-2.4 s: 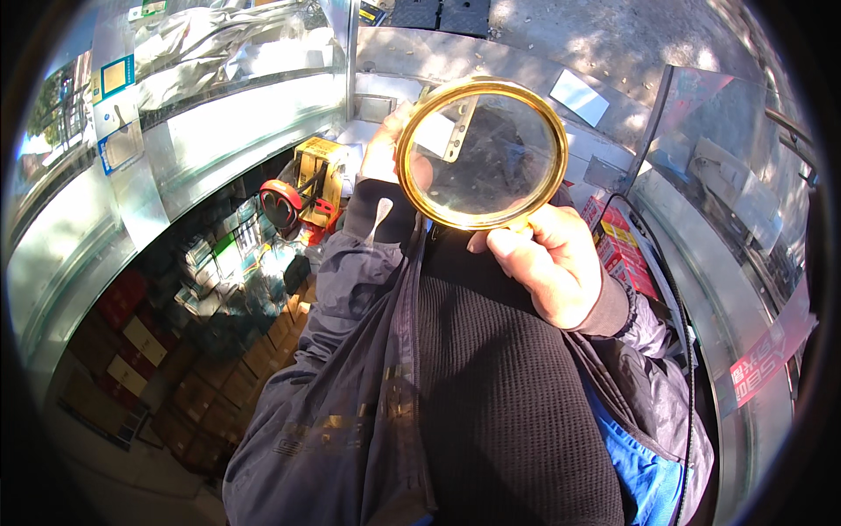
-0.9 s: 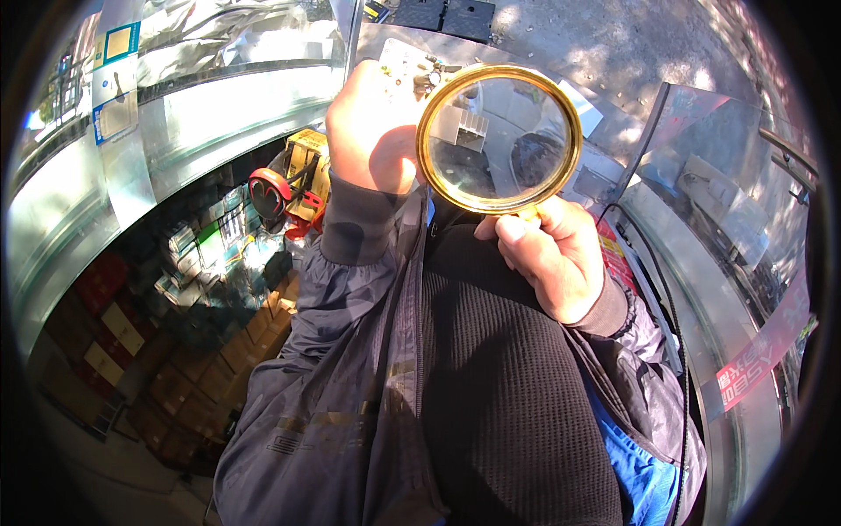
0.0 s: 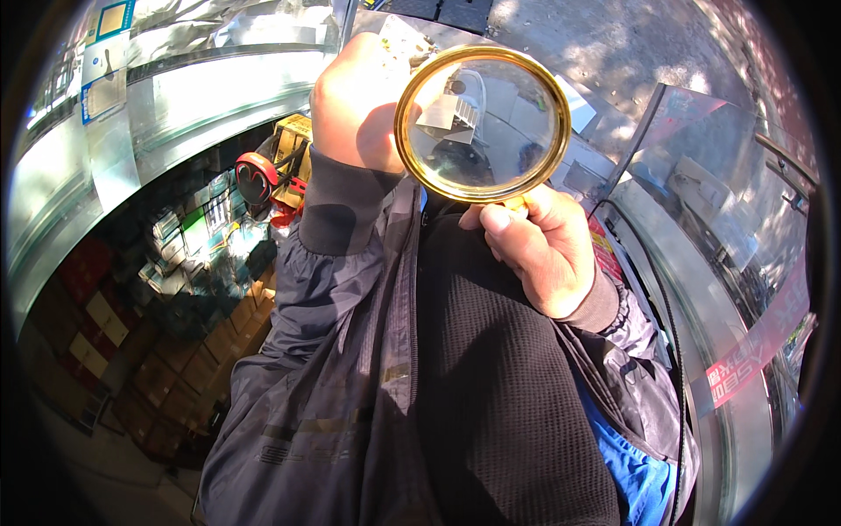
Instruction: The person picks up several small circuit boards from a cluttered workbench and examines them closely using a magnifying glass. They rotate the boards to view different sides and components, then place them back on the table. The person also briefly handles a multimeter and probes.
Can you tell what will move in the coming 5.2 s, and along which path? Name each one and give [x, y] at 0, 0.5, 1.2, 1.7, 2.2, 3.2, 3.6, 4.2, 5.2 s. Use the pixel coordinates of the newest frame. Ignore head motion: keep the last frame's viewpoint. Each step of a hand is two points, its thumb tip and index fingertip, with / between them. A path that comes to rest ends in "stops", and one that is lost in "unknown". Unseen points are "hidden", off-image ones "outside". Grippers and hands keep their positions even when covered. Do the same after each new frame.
gold-rimmed magnifying glass: [482, 125] [465, 124] [464, 120] [468, 114] [468, 116] [472, 127] [473, 128] [462, 108] [483, 63]
small cream circuit board with yellow components: [423, 72] [423, 76] [427, 69] [427, 67] [427, 69] [431, 77] [432, 78] [407, 77] [377, 48]
left hand: [435, 100]/[435, 75] [429, 95]/[414, 64] [422, 93]/[421, 74] [424, 90]/[417, 68] [430, 92]/[432, 70] [437, 98]/[426, 65] [440, 100]/[424, 67] [436, 66]/[419, 57] [390, 42]/[370, 28]
right hand: [492, 219]/[476, 221] [483, 218]/[463, 223] [483, 213]/[461, 218] [487, 209]/[466, 213] [485, 213]/[463, 217] [488, 222]/[464, 225] [489, 222]/[467, 227] [484, 188]/[467, 180] [518, 147]/[499, 146]

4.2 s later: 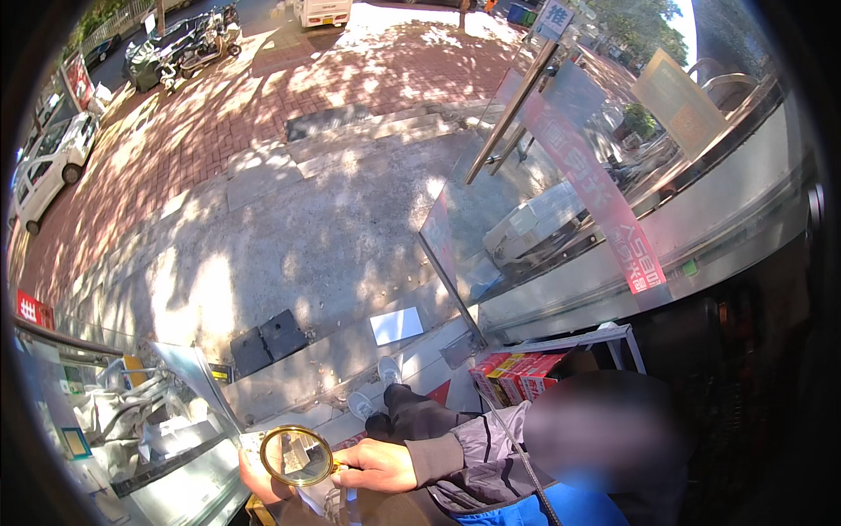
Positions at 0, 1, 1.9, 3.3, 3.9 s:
gold-rimmed magnifying glass: [296, 456] [282, 434] outside outside outside
small cream circuit board with yellow components: [272, 454] [249, 445] [545, 522] outside outside
left hand: [276, 440]/[268, 440] [252, 438]/[238, 436] [541, 525]/[540, 525] outside outside
right hand: [334, 477]/[332, 477] [324, 453]/[325, 455] [499, 520]/[503, 510] outside outside

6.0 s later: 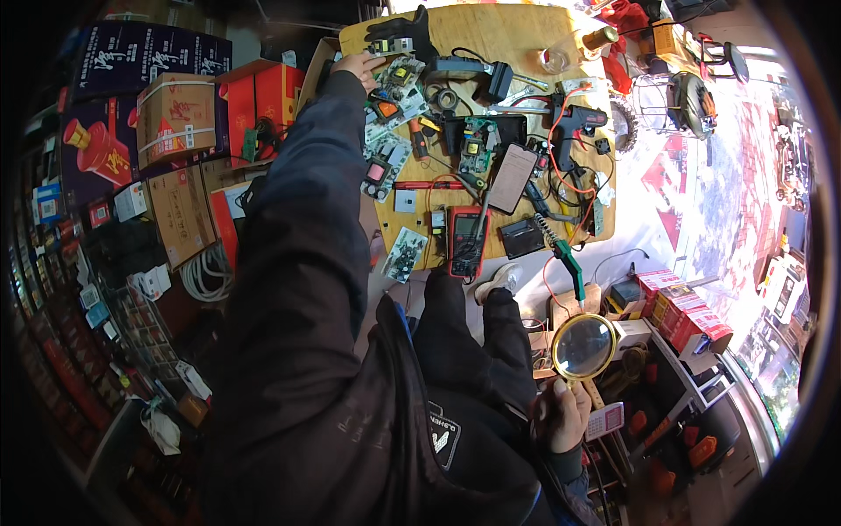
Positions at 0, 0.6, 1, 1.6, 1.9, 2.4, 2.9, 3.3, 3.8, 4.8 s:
gold-rimmed magnifying glass: [583, 347] [576, 345] [568, 355] [539, 387] [565, 395] [577, 390] [516, 402] [434, 425] [446, 407] [539, 341]
small cream circuit board with yellow components: [390, 49] [366, 63] stops
left hand: [362, 54]/[370, 54] [319, 102]/[314, 115] [351, 208]/[350, 228] [444, 345]/[447, 337] [460, 364]/[466, 351] [464, 366]/[480, 357] [413, 375]/[418, 360] [321, 357]/[330, 350] [324, 351]/[336, 355] [311, 342]/[314, 327]
right hand: [564, 380]/[551, 389] [559, 385]/[542, 393] [554, 394]/[533, 400] [534, 427]/[521, 436] [557, 431]/[543, 439] [565, 425]/[552, 434] [503, 436]/[490, 442] [424, 456]/[415, 454] [432, 441]/[421, 443] [524, 382]/[507, 393]

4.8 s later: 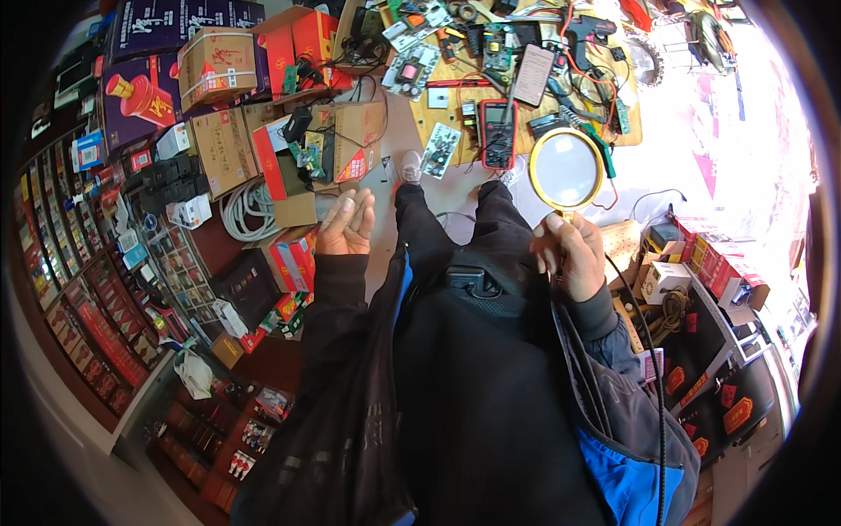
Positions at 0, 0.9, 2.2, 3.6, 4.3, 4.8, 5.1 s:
gold-rimmed magnifying glass: [566, 168] [451, 241] [566, 254] [416, 247] [363, 210] [288, 227] [276, 237]
left hand: [344, 206]/[347, 192] [283, 210]/[287, 197] [363, 191]/[363, 196] [290, 227]/[293, 220] [298, 269]/[299, 259] [266, 246]/[267, 253] [278, 193]/[277, 203]
right hand: [558, 217]/[542, 234] [426, 277]/[411, 278] [533, 284]/[512, 285] [399, 283]/[388, 288] [365, 245]/[362, 259] [289, 256]/[292, 265] [270, 262]/[273, 270]

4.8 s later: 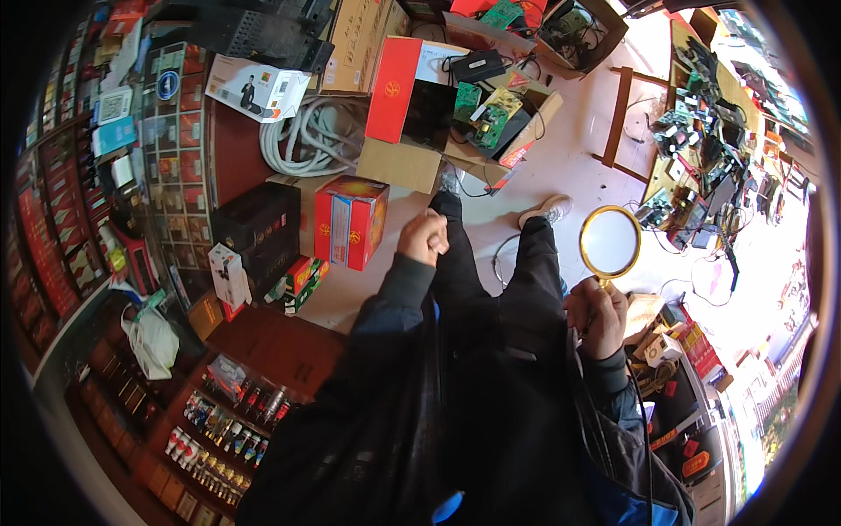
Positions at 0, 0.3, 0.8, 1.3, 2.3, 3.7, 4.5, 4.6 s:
gold-rimmed magnifying glass: [610, 242] [524, 227] [519, 237] [517, 238] [536, 274] [536, 284] [523, 256] [520, 254]
power supply circuit board with heatsink and cable: [467, 101] [467, 101] [467, 96] [455, 98] [468, 60] [474, 220] [481, 237] [478, 234]
left hand: [438, 217]/[434, 229] [428, 137]/[415, 148] [486, 102]/[450, 94] [465, 92]/[443, 92] [444, 49]/[439, 54] [441, 191]/[470, 193] [458, 214]/[489, 214] [455, 211]/[487, 213]
right hand: [595, 281]/[576, 291] [510, 265]/[497, 277] [501, 256]/[483, 268] [499, 258]/[481, 266] [520, 297]/[502, 302] [523, 305]/[511, 307] [469, 288]/[497, 258] [466, 284]/[495, 255]

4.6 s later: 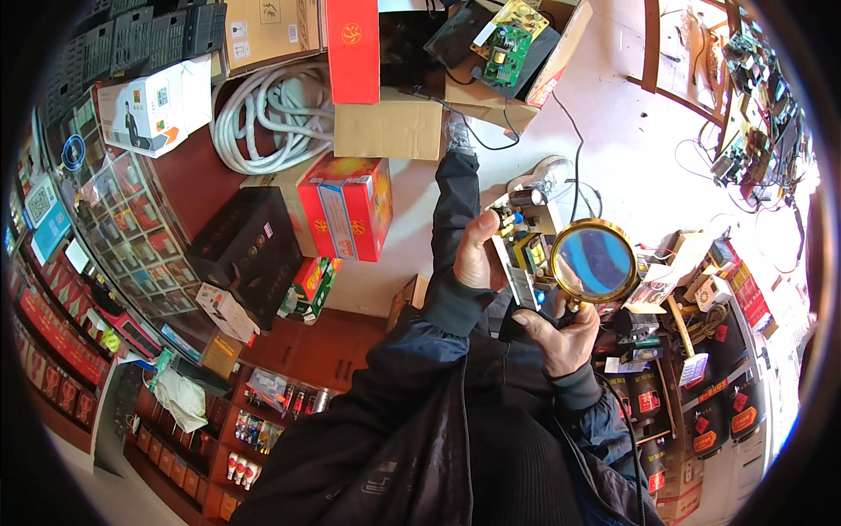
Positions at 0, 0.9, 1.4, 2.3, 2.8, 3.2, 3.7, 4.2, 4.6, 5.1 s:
gold-rimmed magnifying glass: [593, 262] [617, 243] [614, 266] [625, 303] [643, 310] [674, 320] [678, 316] [669, 305] [670, 309] [707, 361]
power supply circuit board with heatsink and cable: [528, 246] [552, 241] [492, 183] [527, 178] [535, 200] [576, 209] [586, 203] [589, 197] [594, 201] [677, 221]
left hand: [484, 211]/[533, 197] [518, 245]/[553, 222] [449, 193]/[481, 152] [490, 159]/[535, 148] [501, 164]/[557, 188] [548, 172]/[594, 183] [562, 166]/[599, 181] [565, 164]/[600, 170] [577, 168]/[607, 177] [682, 174]/[687, 209]
right hand: [515, 321]/[553, 262] [552, 293]/[579, 286] [591, 299]/[583, 318] [604, 351]/[576, 351] [623, 357]/[606, 351] [658, 362]/[635, 365] [664, 357]/[641, 360] [648, 352]/[633, 345] [643, 371]/[634, 371] [663, 437]/[657, 423]

